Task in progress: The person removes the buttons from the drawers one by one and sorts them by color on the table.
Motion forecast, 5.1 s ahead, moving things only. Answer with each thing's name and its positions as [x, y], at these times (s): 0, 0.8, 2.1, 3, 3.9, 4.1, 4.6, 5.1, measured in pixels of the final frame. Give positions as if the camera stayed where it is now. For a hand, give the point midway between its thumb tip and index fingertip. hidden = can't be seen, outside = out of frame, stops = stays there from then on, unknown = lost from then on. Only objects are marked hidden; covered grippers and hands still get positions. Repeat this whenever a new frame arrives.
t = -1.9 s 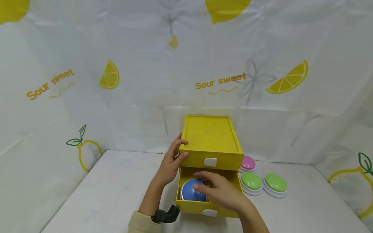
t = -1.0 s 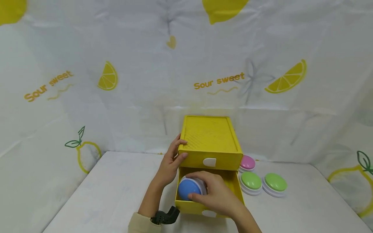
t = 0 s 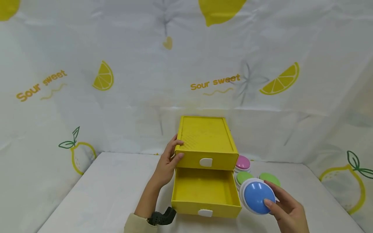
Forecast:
blue button with white base: [258, 197] [253, 205] [249, 205] [254, 205] stops
yellow drawer with white handle: [206, 200] [206, 200] [206, 200] [206, 200] [206, 200] [206, 200] [204, 185] [202, 175]
right hand: [267, 189] [259, 197] [257, 198] [259, 196] [218, 213] [211, 215] [211, 193] [210, 179]

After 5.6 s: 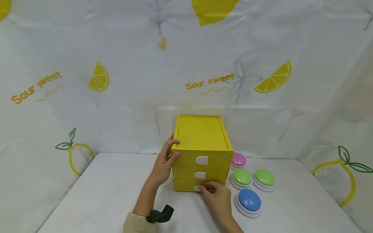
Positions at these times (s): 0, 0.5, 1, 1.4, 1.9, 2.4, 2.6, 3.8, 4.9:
yellow drawer with white handle: [199, 186] [200, 196] [200, 208] [200, 213] stops
blue button with white base: hidden [213, 196] [213, 196] [213, 196] [214, 205] [211, 204] [211, 205] [215, 200] [277, 196]
right hand: [204, 188] [205, 201] [205, 221] [207, 226] [209, 200] [208, 203] [209, 204] [217, 197] [284, 186]

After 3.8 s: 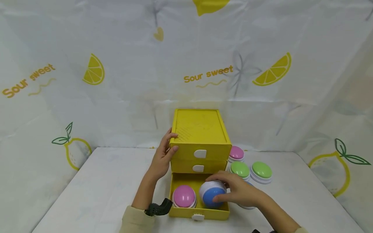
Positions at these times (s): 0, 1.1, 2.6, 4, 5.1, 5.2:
blue button with white base: [213, 195] [273, 189] [272, 194] stops
pink button with white base: [184, 197] [184, 197] [184, 197] [185, 202] [221, 192] [226, 191]
right hand: [214, 191] [280, 179] [239, 178] [183, 198] [218, 184] [223, 182]

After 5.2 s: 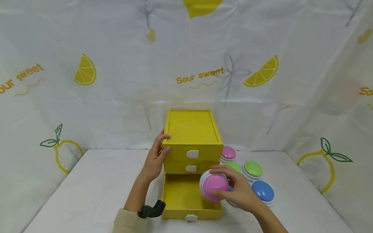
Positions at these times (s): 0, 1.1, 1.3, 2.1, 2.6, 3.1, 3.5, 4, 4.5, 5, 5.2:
pink button with white base: [214, 186] [248, 147] [248, 144] [246, 152] stops
right hand: [215, 181] [254, 139] [253, 136] [249, 147] [251, 150] [252, 152] [252, 153] [241, 160] [208, 213] [198, 218] [197, 213]

